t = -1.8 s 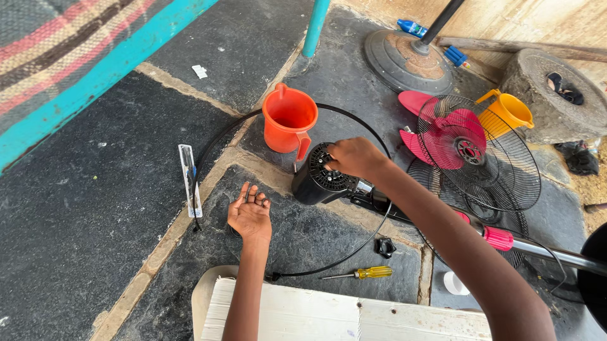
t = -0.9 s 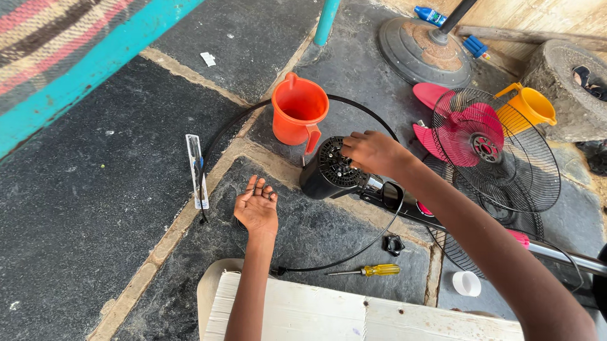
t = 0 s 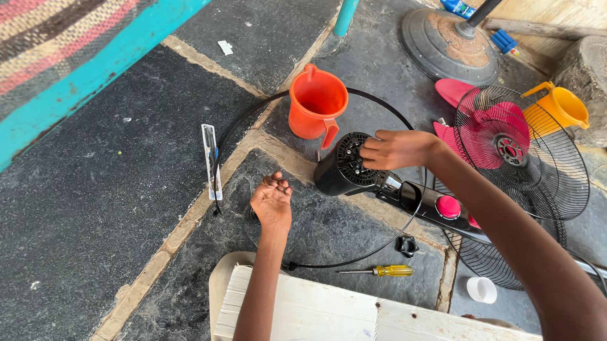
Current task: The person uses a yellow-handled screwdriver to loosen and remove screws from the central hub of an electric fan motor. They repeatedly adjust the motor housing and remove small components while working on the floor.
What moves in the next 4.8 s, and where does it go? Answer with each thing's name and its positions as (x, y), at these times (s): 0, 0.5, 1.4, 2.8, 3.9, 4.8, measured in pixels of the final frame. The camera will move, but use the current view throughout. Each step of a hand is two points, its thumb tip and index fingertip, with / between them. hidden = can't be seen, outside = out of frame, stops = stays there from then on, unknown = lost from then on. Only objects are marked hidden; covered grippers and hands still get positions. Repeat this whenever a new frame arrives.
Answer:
yellow-handled screwdriver: (380, 271) (380, 271) (380, 271) (374, 280) (378, 171) (398, 181)
left hand: (269, 186)/(269, 186) (268, 187)/(268, 183) (257, 186)/(266, 181) (304, 209)/(293, 193) (361, 176)/(366, 161) (359, 177)/(367, 173)
right hand: (379, 155)/(380, 158) (358, 170)/(360, 143) (371, 162)/(378, 133) (382, 294)/(374, 274) (397, 171)/(417, 144) (424, 180)/(454, 161)

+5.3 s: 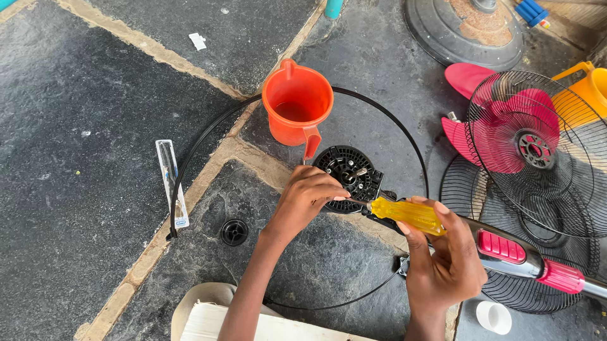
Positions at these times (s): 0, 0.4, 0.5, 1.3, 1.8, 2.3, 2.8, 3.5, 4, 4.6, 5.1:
yellow-handled screwdriver: (383, 208) (381, 205) (379, 195) (360, 175) (351, 178) (344, 188) (366, 189) (355, 167) (363, 182) (357, 207) (364, 218)
left hand: (338, 199)/(346, 196) (337, 199)/(347, 195) (338, 196)/(351, 188) (339, 191)/(342, 188) (331, 191)/(336, 181) (351, 181)/(349, 161) (365, 169)/(374, 160) (354, 171)/(362, 139) (366, 197)/(379, 176) (361, 218)/(356, 197) (369, 236)/(368, 209)
right hand: (410, 220)/(443, 201) (403, 211)/(435, 189) (395, 200)/(425, 172) (380, 183)/(358, 147) (377, 185)/(353, 163) (347, 186)/(339, 168) (365, 180)/(375, 162) (359, 137)/(377, 145) (364, 161)/(378, 168) (353, 200)/(378, 189) (369, 232)/(386, 210)

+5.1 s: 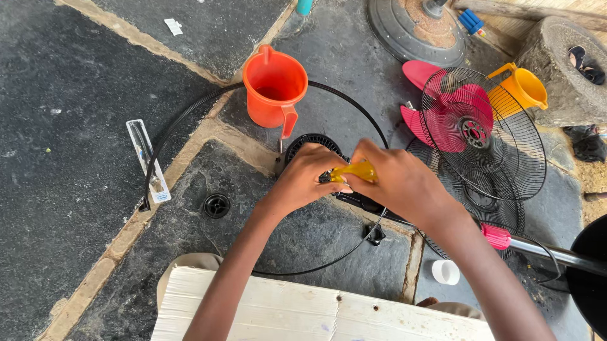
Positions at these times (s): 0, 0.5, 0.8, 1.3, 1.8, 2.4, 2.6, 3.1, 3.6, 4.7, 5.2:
yellow-handled screwdriver: (342, 173) (341, 176) (338, 179) (340, 175) (345, 178) (346, 191) (353, 188) (350, 195) (350, 194) (345, 196) (334, 196)
left hand: (346, 193)/(344, 169) (339, 188)/(345, 171) (341, 190)/(333, 170) (348, 189)/(341, 168) (352, 194)/(350, 168) (353, 206)/(364, 180) (351, 205)/(372, 179) (344, 208)/(367, 184) (354, 214)/(355, 187) (346, 207)/(346, 187) (325, 193)/(328, 185)
right hand: (348, 181)/(361, 162) (342, 201)/(348, 155) (345, 183)/(352, 169) (349, 184)/(355, 151) (362, 188)/(385, 152) (362, 201)/(388, 176) (372, 201)/(397, 174) (366, 210)/(399, 183) (366, 206)/(394, 184) (357, 207)/(376, 183) (344, 217)/(352, 195)

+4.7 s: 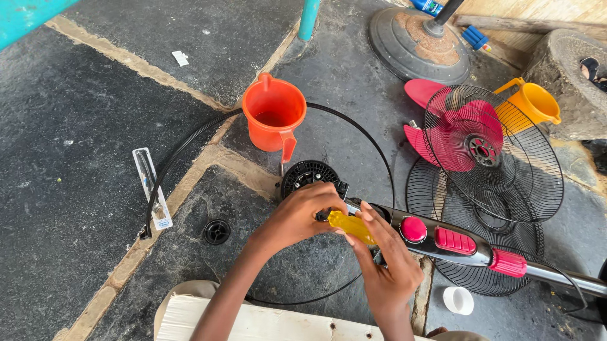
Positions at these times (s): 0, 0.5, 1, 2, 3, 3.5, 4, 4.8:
yellow-handled screwdriver: (340, 221) (330, 220) (356, 227) (373, 226) (362, 225) (349, 227) (343, 205) (321, 192)
left hand: (343, 231)/(342, 211) (323, 216)/(325, 209) (315, 208)/(310, 203) (304, 204)/(307, 200) (258, 197)/(258, 190) (251, 197)/(260, 189) (251, 182)/(257, 176) (278, 179)/(276, 170)
right hand: (351, 233)/(369, 210) (338, 243)/(344, 222) (368, 238)/(385, 231) (389, 233)/(412, 224) (377, 229)/(395, 215) (363, 236)/(384, 231) (358, 210)/(374, 204) (329, 191)/(339, 180)

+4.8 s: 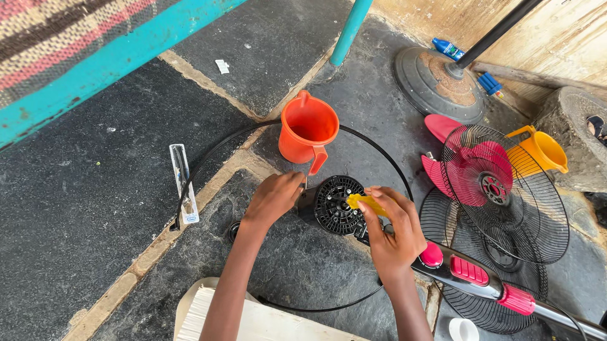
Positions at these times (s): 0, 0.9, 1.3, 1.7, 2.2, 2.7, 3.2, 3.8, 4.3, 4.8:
yellow-handled screwdriver: (358, 202) (355, 203) (356, 202) (357, 202) (356, 200) (356, 199) (350, 196) (349, 190) (358, 183) (352, 181)
left hand: (300, 189)/(300, 180) (299, 186)/(296, 183) (296, 185)/(295, 180) (293, 185)/(293, 178) (292, 185)/(293, 179) (290, 186)/(291, 185) (301, 177)/(307, 172) (347, 199)/(349, 180) (351, 211)/(348, 173) (338, 190)/(344, 178)
right hand: (364, 202)/(377, 192) (361, 205)/(376, 196) (363, 203)/(377, 195) (364, 202)/(378, 194) (363, 202)/(378, 193) (363, 201)/(381, 193) (353, 195)/(363, 181) (356, 199)/(363, 195) (369, 173)/(380, 169) (359, 175)/(364, 160)

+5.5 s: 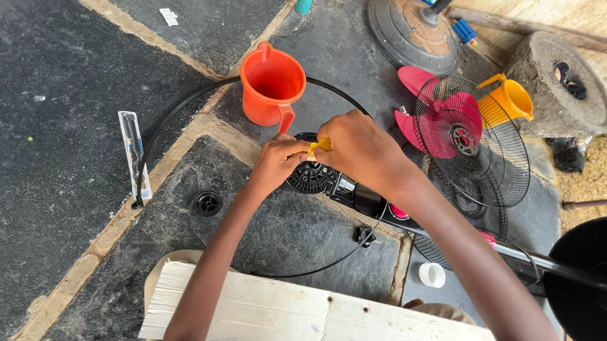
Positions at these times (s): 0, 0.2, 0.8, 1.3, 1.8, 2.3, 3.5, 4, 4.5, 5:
yellow-handled screwdriver: (318, 147) (319, 152) (322, 143) (322, 142) (319, 151) (316, 155) (323, 161) (330, 164) (321, 159) (324, 167)
left hand: (309, 156)/(311, 146) (309, 157)/(310, 147) (316, 155)/(309, 148) (314, 150)/(318, 130) (320, 161)/(324, 137) (326, 167)/(328, 141) (317, 172)/(330, 151) (331, 174)/(329, 155) (321, 173)/(317, 152) (318, 180)/(328, 159)
right hand: (314, 156)/(325, 147) (323, 163)/(319, 154) (324, 127)/(353, 132) (319, 149)/(335, 121) (338, 168)/(322, 142) (334, 167)/(327, 145) (330, 163)/(337, 152) (327, 172)/(351, 146) (322, 176)/(339, 143) (320, 177)/(330, 156)

